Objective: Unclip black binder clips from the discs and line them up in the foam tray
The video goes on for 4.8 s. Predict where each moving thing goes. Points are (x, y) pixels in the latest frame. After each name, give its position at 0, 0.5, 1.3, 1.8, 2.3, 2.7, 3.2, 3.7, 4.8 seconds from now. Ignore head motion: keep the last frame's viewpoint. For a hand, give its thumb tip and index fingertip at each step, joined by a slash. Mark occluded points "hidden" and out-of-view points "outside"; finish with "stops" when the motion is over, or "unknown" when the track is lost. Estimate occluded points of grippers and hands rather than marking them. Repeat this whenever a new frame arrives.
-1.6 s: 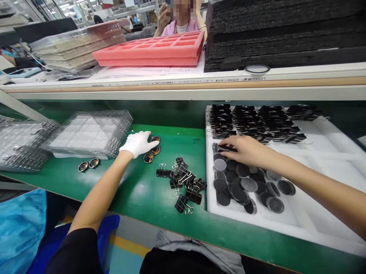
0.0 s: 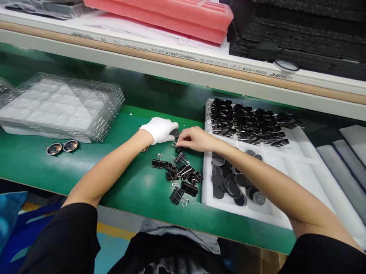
dark round disc: (175, 133) (174, 133) (174, 137) (178, 137) (177, 134) (176, 135) (175, 133) (178, 134) (205, 138)
black binder clip: (179, 148) (189, 133) (186, 139) (186, 138) (180, 132) (175, 132) (170, 132) (172, 133) (191, 135)
black binder clip: (181, 158) (181, 158) (181, 158) (181, 158) (181, 158) (185, 144) (184, 137) (184, 137) (209, 138)
left hand: (175, 139)/(174, 131) (175, 139)/(171, 131) (172, 140)/(170, 135) (177, 143)/(176, 136) (179, 139)/(168, 134) (171, 136)/(173, 131) (171, 137)/(166, 130) (173, 138)/(169, 131) (195, 128)/(184, 136)
right hand: (175, 144)/(179, 147) (190, 124)/(191, 133) (179, 112)/(181, 113) (189, 111)/(186, 113) (179, 128)/(187, 134) (187, 140)/(193, 147) (184, 108)/(186, 109) (191, 112)/(190, 113) (206, 141)/(203, 138)

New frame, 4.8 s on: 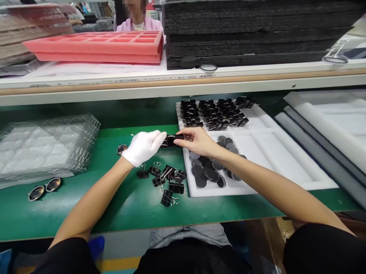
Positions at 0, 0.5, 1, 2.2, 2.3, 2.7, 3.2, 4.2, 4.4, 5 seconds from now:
dark round disc: (171, 140) (265, 106) hidden (249, 107) (249, 107) (249, 107) (249, 107) hidden hidden hidden
black binder clip: (164, 141) (256, 107) hidden hidden hidden hidden hidden hidden hidden hidden
black binder clip: (179, 139) (274, 105) hidden hidden hidden hidden hidden hidden hidden hidden
dark round disc: hidden hidden hidden hidden (204, 139) (210, 134) (202, 133) (158, 143) (158, 145) (158, 142)
round black and orange part: hidden hidden hidden (123, 150) (123, 150) (128, 145) (127, 138) (155, 145) stops
left hand: (163, 134)/(158, 144) (161, 141)/(158, 141) (160, 142)/(155, 138) (127, 141)/(123, 138) (125, 148)/(118, 145) (131, 152)/(129, 143) (133, 139)/(132, 137) (159, 151)/(158, 142) stops
right hand: (173, 142)/(173, 140) (257, 107)/(255, 102) unknown

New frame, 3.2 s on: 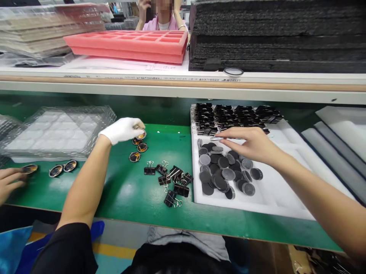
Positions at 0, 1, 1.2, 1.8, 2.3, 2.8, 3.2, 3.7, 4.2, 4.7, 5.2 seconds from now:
dark round disc: (217, 138) (169, 142) (169, 144) (168, 141) (167, 142) (165, 142) (164, 142) (166, 143) (170, 142) (165, 140) (168, 141)
round black and orange part: (140, 133) (165, 143) (167, 145) (167, 143) hidden hidden hidden hidden hidden hidden hidden
black binder clip: (161, 169) (161, 169) (161, 169) (161, 169) (161, 169) (177, 147) (175, 142) (177, 143) (177, 142) (165, 137) (163, 140)
black binder clip: hidden hidden hidden hidden hidden hidden hidden hidden (174, 173) (174, 173) (167, 169)
left hand: (145, 135)/(145, 132) (168, 149)/(168, 141) (168, 149)/(169, 138) (169, 147)/(168, 138) (168, 148)/(169, 139) (164, 149)/(169, 136) (166, 147)/(163, 140) (168, 148)/(162, 142) (172, 147)/(166, 141) (166, 140)/(158, 139) (162, 144)/(159, 136)
right hand: (221, 140)/(212, 139) (177, 147)/(170, 147) (173, 148)/(171, 145) (169, 137)/(169, 140) (165, 143)/(169, 142) (177, 143)/(175, 144) (173, 135)/(175, 136) (171, 121)/(174, 122) (175, 120)/(176, 123) (165, 157)/(179, 159) (169, 168)/(178, 163)

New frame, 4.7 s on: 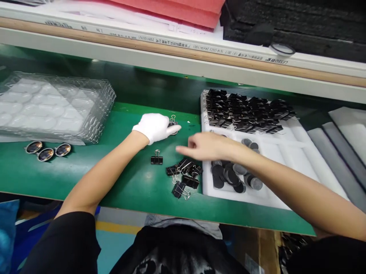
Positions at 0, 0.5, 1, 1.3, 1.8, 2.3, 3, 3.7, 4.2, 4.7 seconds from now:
dark round disc: (173, 127) (176, 129) (175, 127) (171, 125) (171, 127) (174, 134) (179, 136) (178, 131) (175, 129) (183, 130)
black binder clip: (173, 124) (170, 127) (169, 126) (165, 124) (165, 126) (168, 134) (172, 136) (172, 131) (170, 126) (178, 128)
black binder clip: (183, 164) (175, 160) (164, 152) (164, 149) (183, 136) (186, 137) (187, 137) (183, 131) (180, 132) (189, 132)
left hand: (175, 127)/(164, 126) (170, 132)/(166, 123) (169, 130)/(169, 124) (164, 127)/(164, 122) (164, 130)/(163, 126) (165, 138)/(164, 134) (169, 141)/(168, 134) (172, 126)/(167, 132) (175, 111)/(167, 124) (182, 118)/(167, 126)
right hand: (176, 147)/(190, 150) (179, 158)/(188, 154) (169, 158)/(168, 151) (171, 144)/(177, 147) (187, 135)/(190, 138) (181, 107)/(181, 109) (188, 108)/(185, 111) (188, 97)/(181, 113) (180, 138)/(180, 130) (187, 136)/(184, 131)

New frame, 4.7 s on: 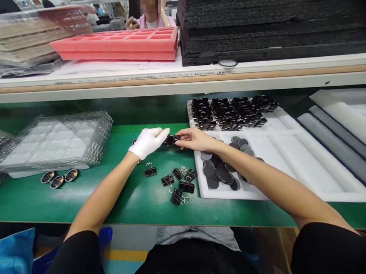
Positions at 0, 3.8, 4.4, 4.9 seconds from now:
dark round disc: hidden (180, 141) (173, 143) (175, 144)
left hand: (168, 130)/(156, 140) (175, 150)/(172, 147) (167, 145)/(171, 138) (168, 144)/(171, 139)
right hand: (174, 144)/(173, 141) (177, 139)/(183, 139) (182, 142)/(177, 145) (176, 141)/(173, 144)

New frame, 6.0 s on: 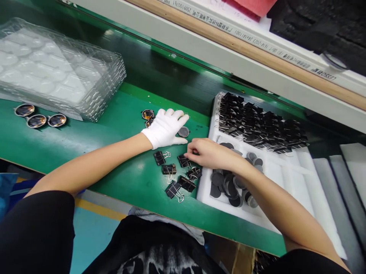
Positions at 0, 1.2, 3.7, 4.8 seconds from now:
black binder clip: (184, 160) (190, 133) hidden hidden
left hand: (186, 139)/(183, 120) (182, 136)/(177, 126) (179, 135)/(182, 129) (180, 134)/(177, 129)
right hand: (186, 154)/(193, 160) (197, 105)/(194, 108) unknown

